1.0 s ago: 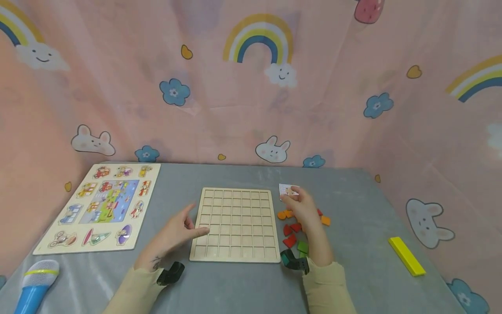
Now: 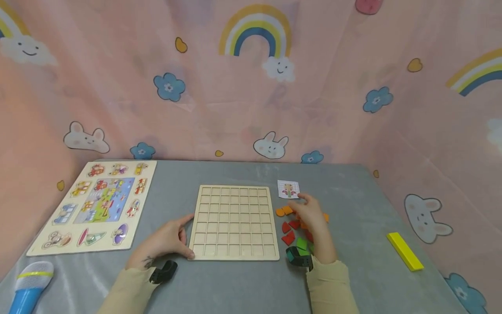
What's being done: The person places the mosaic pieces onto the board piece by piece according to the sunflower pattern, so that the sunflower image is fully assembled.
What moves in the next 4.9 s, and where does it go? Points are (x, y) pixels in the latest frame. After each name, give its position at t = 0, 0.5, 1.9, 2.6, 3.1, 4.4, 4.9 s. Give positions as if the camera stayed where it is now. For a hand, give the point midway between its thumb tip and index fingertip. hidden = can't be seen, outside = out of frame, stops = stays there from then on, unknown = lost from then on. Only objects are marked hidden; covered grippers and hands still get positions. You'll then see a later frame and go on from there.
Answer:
orange square tile: (288, 209) (287, 210) (235, 200) stops
red triangle tile: (317, 209) (317, 209) (317, 209) (317, 209) (305, 198) (225, 199) (225, 199)
right hand: (300, 197) (296, 199) (243, 198) (314, 196) (312, 199) (234, 189) (297, 196)

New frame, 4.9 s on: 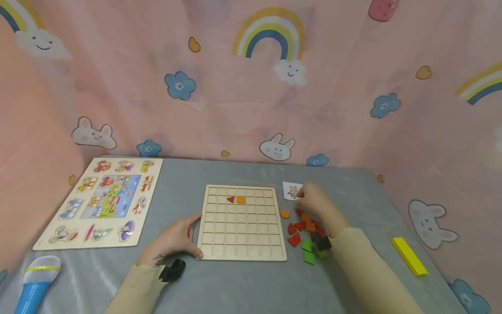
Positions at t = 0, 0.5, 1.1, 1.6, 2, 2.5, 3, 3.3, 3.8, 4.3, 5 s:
red triangle tile: (299, 211) (294, 206) (251, 200) stops
orange round tile: (285, 214) (285, 214) (285, 214) (285, 214) (285, 214) (277, 210) (242, 208) stops
orange square tile: (330, 220) (330, 220) (330, 220) (330, 220) (330, 220) (330, 220) (330, 220) (330, 220) (330, 220) (323, 216) (231, 206)
right hand: (303, 198) (300, 207) (259, 199) (258, 197) (286, 200) (282, 209) (249, 206) (250, 206) (317, 204) (328, 215) (238, 204)

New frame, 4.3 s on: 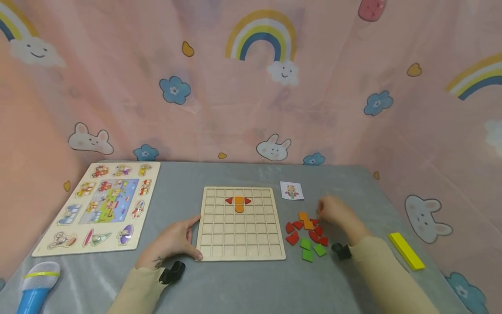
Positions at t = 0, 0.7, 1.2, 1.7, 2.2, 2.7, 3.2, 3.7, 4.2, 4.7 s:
orange square tile: (320, 215) (229, 207) stops
orange square tile: (304, 216) (304, 216) (304, 216) (304, 216) (302, 216) (288, 207) (249, 208) stops
right hand: (325, 213) (236, 205) (237, 202) (295, 199) (308, 217) (292, 207) (256, 204) (261, 197) (308, 212) (315, 229)

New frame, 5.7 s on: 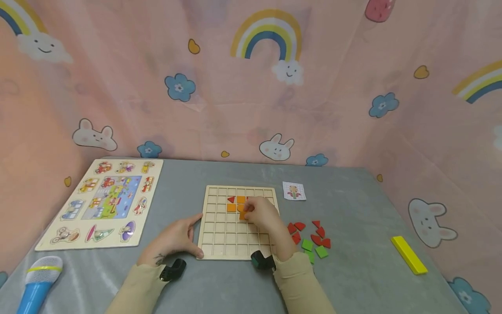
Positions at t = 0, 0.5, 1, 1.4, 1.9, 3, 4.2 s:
red triangle tile: (316, 223) (316, 223) (316, 223) (316, 223) (302, 213) (252, 217) (251, 217)
right hand: (252, 214) (249, 214) (276, 203) (326, 222) (311, 215) (260, 215) (307, 236)

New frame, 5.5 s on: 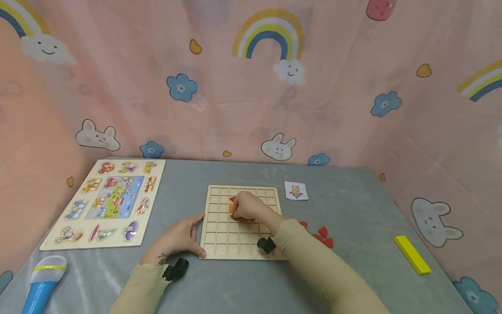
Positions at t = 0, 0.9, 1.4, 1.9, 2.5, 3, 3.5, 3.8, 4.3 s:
green square tile: (309, 244) (309, 244) (309, 244) (309, 243) (273, 227) (244, 226) stops
right hand: (241, 216) (242, 208) (293, 204) (316, 242) (283, 225) (251, 224) (256, 216) (294, 222) (317, 262)

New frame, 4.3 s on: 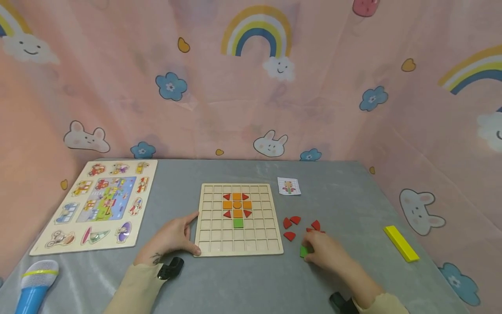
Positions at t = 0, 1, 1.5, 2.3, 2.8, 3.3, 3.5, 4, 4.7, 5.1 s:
green square tile: (304, 251) (238, 233) stops
green square tile: (317, 244) (317, 244) (316, 245) (316, 245) (242, 244) stops
red quarter-circle tile: (287, 223) (287, 223) (287, 223) (287, 223) (287, 223) (287, 223) (287, 223) (287, 222) (261, 217) (248, 224)
right hand: (311, 254) (245, 232) (278, 222) (319, 245) (252, 242) (246, 241) (258, 224) (290, 221) (267, 216) (254, 222)

